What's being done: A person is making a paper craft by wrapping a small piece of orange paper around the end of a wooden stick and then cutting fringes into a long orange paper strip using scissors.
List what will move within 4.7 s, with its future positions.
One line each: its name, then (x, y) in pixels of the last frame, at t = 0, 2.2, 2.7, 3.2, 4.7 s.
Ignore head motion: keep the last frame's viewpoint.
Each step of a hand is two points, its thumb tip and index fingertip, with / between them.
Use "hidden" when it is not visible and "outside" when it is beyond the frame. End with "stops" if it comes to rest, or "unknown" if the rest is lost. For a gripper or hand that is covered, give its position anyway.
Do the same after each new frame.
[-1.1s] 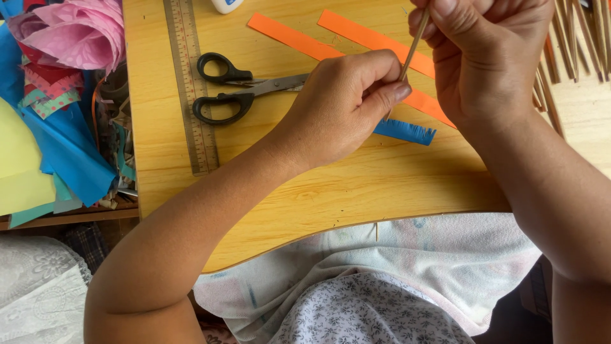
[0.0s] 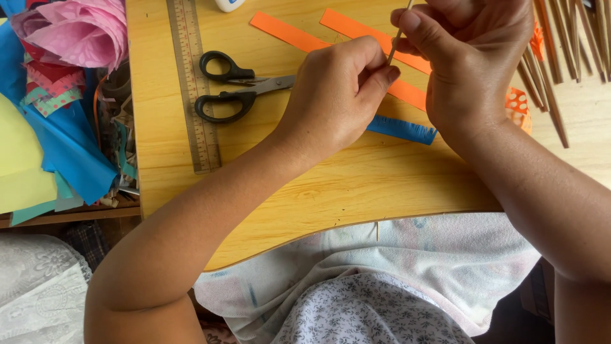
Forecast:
left hand: (393, 69)/(372, 85) (393, 57)/(384, 50) (391, 69)/(384, 65) (385, 55)/(379, 56) outside

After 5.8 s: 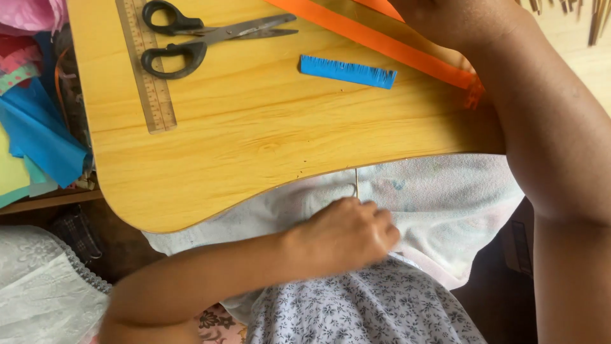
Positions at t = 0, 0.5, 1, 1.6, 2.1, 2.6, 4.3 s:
thin wooden skewer: (356, 183) (366, 196) (356, 51) outside outside outside outside
left hand: (375, 222)/(374, 231) (366, 181)/(368, 174) outside/(303, 16) outside outside/(304, 9) outside/(300, 10) outside

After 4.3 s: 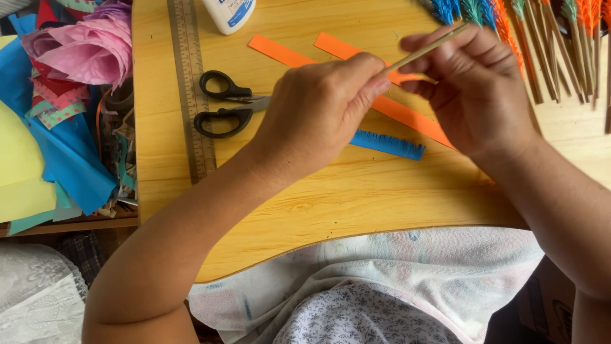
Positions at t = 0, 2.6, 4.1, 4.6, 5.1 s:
thin wooden skewer: (393, 68) (401, 25) stops
long plain orange paper strip: (382, 105) (382, 105) (386, 117) (489, 69) (296, 25)
blue fringed paper strip: (385, 143) (385, 143) (385, 143) (385, 143) (369, 142)
left hand: (383, 80)/(365, 86) (303, 46)/(303, 49) (364, 107)/(374, 103) (418, 68)/(398, 75) (304, 12)/(302, 37)
right hand: (436, 50)/(428, 52) (399, 83)/(402, 75) (482, 21)/(485, 49) (451, 38)/(425, 61) (375, 230)/(372, 159)

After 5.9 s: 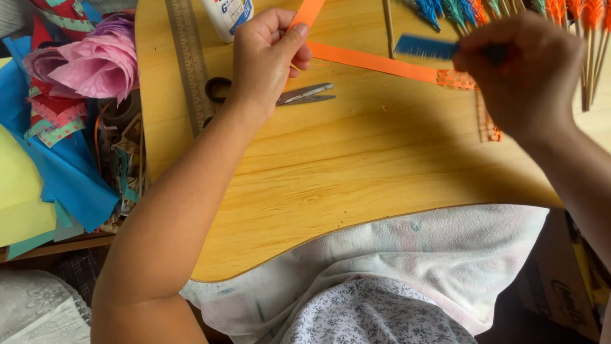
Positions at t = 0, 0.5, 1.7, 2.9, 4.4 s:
long plain orange paper strip: (308, 11) (309, 12) (450, 63) (487, 56) (461, 28)
blue fringed paper strip: (439, 48) (413, 23) stops
black-handled scissors: (283, 97) (283, 97) (307, 87) (368, 58) (311, 14)
left hand: (303, 28)/(307, 32) (307, 24)/(309, 36) (320, 96)/(304, 78) (348, 91)/(340, 74) (350, 43)/(324, 10)
right hand: (456, 53)/(464, 50) (432, 60)/(435, 36) (377, 61)/(374, 67) (397, 48)/(378, 45) (376, 31)/(367, 41)

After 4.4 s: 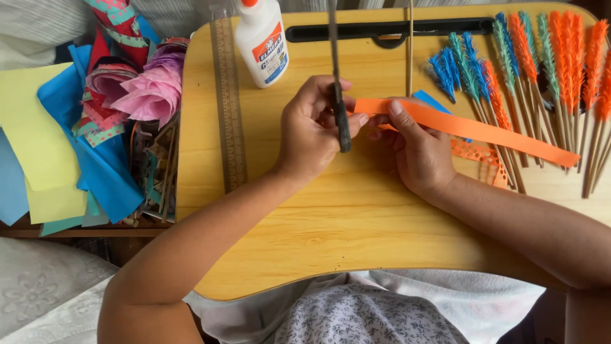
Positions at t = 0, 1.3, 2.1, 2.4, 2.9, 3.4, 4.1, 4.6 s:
long plain orange paper strip: (465, 128) (514, 76) (511, 78) stops
black-handled scissors: (337, 86) (401, 88) stops
left hand: (368, 114)/(349, 85) (390, 127)/(390, 95) (384, 126)/(383, 101) (383, 128)/(383, 103) (385, 127)/(386, 101) (386, 126)/(387, 105) stops
right hand: (394, 102)/(385, 106) (431, 72)/(431, 63) (433, 69)/(436, 65) (434, 70)/(438, 66) (435, 69)/(439, 65) (435, 66)/(443, 69) stops

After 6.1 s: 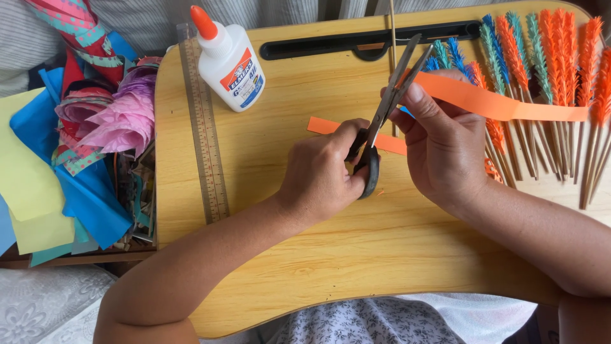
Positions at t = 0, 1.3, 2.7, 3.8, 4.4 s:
right hand: (409, 90)/(421, 90) (409, 89)/(419, 88) (411, 88)/(418, 86) (410, 87)/(412, 85) (411, 88)/(411, 81)

